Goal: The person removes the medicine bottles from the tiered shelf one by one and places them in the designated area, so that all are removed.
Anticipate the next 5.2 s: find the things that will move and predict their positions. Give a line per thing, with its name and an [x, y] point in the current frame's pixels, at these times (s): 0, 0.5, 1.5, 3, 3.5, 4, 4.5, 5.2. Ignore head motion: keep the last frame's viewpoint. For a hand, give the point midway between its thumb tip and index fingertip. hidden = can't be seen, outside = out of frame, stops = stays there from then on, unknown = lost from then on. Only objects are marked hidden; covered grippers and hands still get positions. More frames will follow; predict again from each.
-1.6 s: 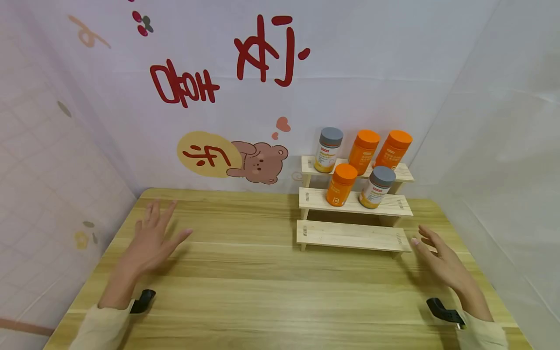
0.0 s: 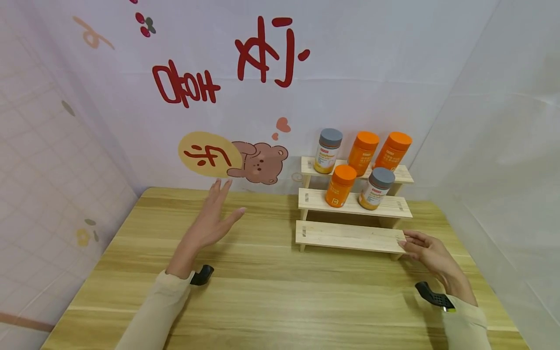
white bottle with gray cap: [327, 152] [327, 152] [327, 152] [327, 152] [328, 151] [328, 151] [323, 146] [300, 151]
left hand: [235, 195] [248, 187] [269, 162] [317, 142] [328, 144] [333, 145] [328, 141] [304, 145]

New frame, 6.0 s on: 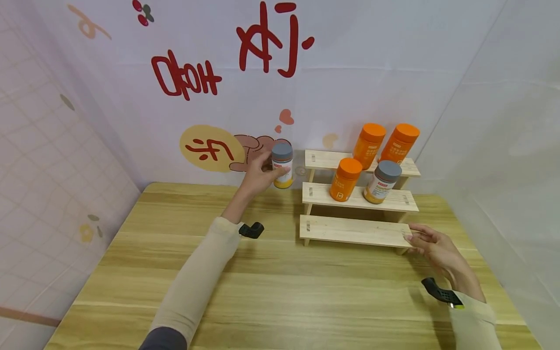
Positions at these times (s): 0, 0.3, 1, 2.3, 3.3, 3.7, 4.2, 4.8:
white bottle with gray cap: [283, 165] [278, 173] [275, 190] stops
left hand: [286, 160] [281, 167] [276, 186] [273, 182] [282, 156] [294, 147] [314, 138] [340, 135]

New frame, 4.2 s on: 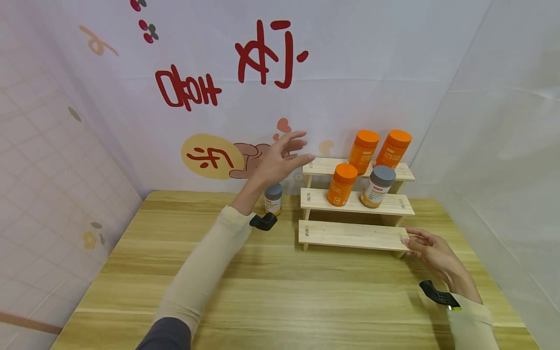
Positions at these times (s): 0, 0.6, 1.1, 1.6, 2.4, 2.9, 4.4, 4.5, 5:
orange medicine bottle: [363, 153] [363, 153] [363, 153] [364, 152] [364, 152] [354, 150] [315, 146] [311, 147] [293, 153]
left hand: [310, 144] [335, 141] [354, 140] [365, 141] [368, 143] [358, 139] [317, 136] [313, 136] [294, 142]

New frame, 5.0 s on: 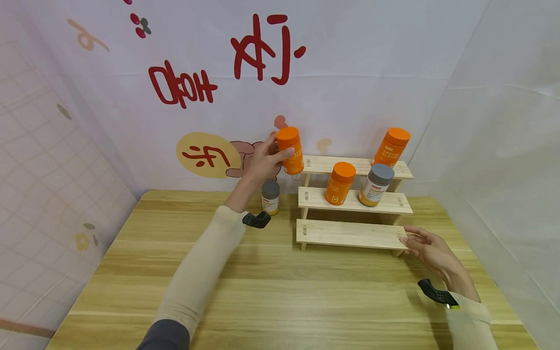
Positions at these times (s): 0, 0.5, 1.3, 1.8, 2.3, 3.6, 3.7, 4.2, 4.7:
orange medicine bottle: [291, 151] [270, 153] [242, 171] [241, 184] [245, 194] stops
left hand: [291, 140] [269, 144] [240, 162] [239, 176] [242, 185] [241, 189] [240, 188] [237, 174] [241, 162]

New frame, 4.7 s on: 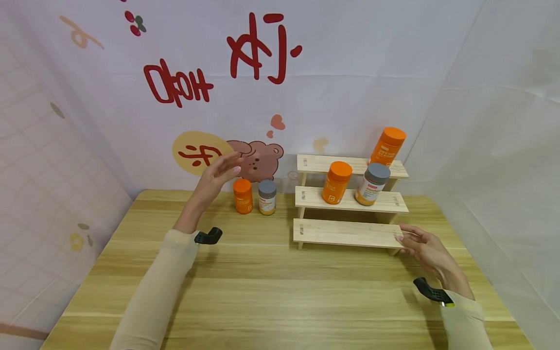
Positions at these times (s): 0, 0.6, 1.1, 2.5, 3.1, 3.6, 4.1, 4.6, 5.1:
left hand: [237, 161] [257, 148] [278, 141] [347, 132] [370, 129] [382, 129] [394, 133] [399, 136] [398, 128]

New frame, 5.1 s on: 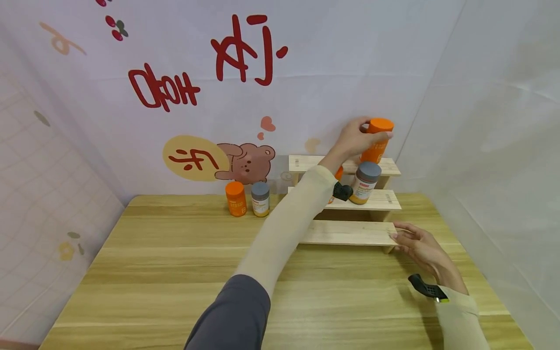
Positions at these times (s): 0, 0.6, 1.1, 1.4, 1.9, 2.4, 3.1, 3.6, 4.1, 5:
orange medicine bottle: [376, 141] [362, 130] [341, 130] [328, 133] [313, 140] [294, 152] [274, 173] [265, 189] [258, 202] [258, 218]
left hand: [387, 126] [370, 112] [349, 114] [336, 117] [318, 124] [298, 138] [276, 161] [267, 179] [260, 193] [260, 213]

